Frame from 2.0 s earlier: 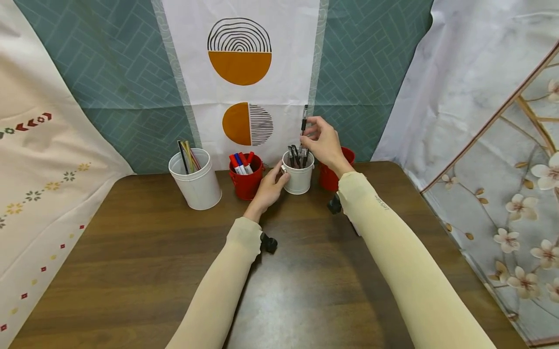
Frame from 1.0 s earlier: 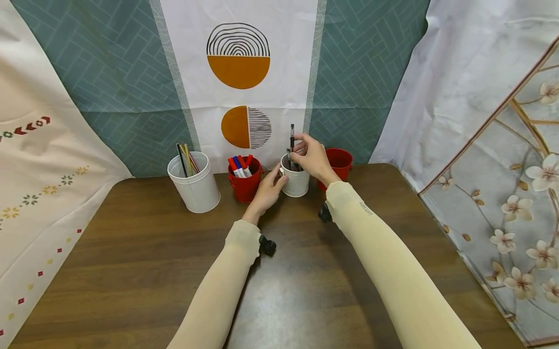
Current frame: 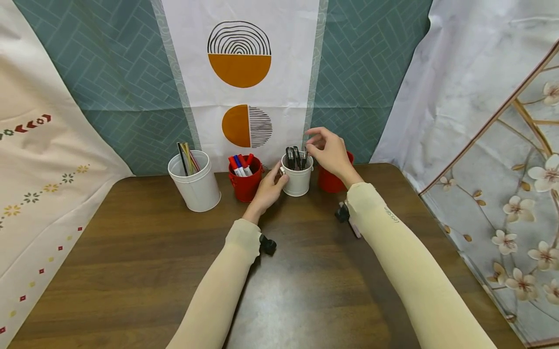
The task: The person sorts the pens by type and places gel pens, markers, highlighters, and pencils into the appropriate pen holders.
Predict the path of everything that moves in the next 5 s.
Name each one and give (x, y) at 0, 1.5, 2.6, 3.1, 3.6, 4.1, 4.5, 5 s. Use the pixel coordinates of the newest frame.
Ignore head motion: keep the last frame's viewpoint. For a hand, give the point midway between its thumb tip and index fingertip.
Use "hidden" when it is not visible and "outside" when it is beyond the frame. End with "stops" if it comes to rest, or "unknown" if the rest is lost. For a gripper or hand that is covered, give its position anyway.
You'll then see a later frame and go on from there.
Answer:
left hand: (282, 167) (305, 159) (330, 167) stops
right hand: (305, 139) (368, 168) (375, 206) (373, 212) (370, 213) (369, 214) (363, 213) (353, 213)

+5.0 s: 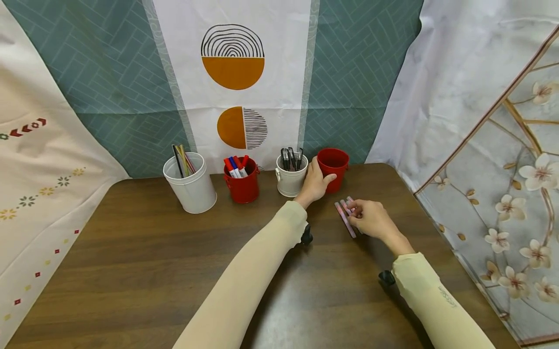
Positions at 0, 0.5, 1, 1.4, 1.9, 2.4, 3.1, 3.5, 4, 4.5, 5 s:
pink highlighter: (345, 220) (343, 219) (348, 207) (358, 170) (349, 135) (338, 139) (332, 149) (336, 163) stops
right hand: (347, 213) (340, 217) (346, 205) (355, 168) (346, 135) (335, 138) (329, 150) (334, 147) (355, 167) (350, 194) (345, 210)

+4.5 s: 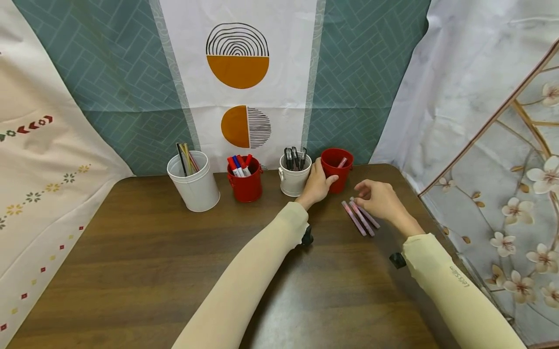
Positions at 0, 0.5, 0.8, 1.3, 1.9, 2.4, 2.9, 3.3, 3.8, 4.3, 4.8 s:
pink highlighter: (354, 218) (354, 218) (353, 217) (351, 215) (358, 180) (359, 148) (350, 134) (343, 136) (335, 145) (339, 163) (339, 163)
right hand: (354, 195) (349, 211) (348, 214) (348, 212) (357, 178) (357, 146) (349, 131) (341, 134) (335, 142) (338, 145) (354, 160)

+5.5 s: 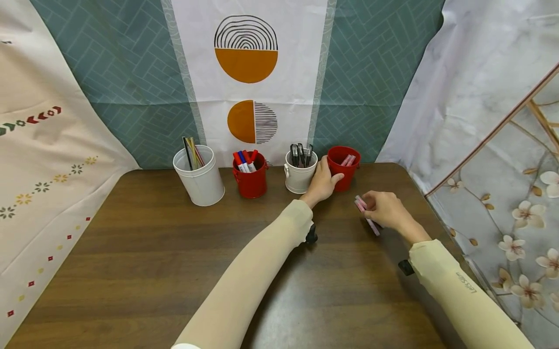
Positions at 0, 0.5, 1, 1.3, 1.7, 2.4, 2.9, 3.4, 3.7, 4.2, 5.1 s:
pink highlighter: (368, 218) (365, 218) (367, 200) (370, 175) (369, 139) (356, 133) (347, 143) (335, 158) stops
pink highlighter: (361, 201) (361, 201) (361, 201) (361, 201) (361, 201) (361, 201) (361, 201) (361, 201) (361, 201) (361, 201) (372, 210)
right hand: (361, 206) (360, 214) (364, 198) (367, 172) (366, 135) (354, 130) (346, 140) (352, 138) (368, 144) (372, 179) (366, 208)

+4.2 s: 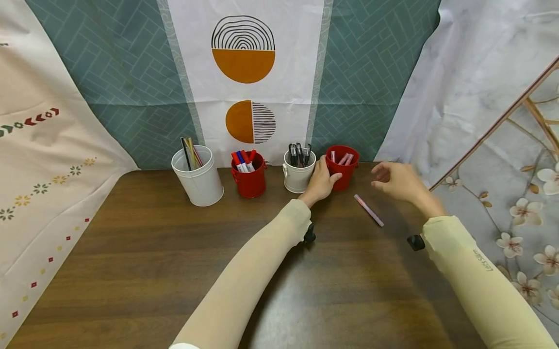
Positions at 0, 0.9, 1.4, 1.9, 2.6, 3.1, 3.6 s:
pink highlighter: (369, 210) (368, 210) (370, 199) (368, 167) (354, 129) (347, 134) (343, 142)
right hand: (371, 179) (365, 207) (367, 197) (367, 164) (355, 127) (348, 130) (344, 139)

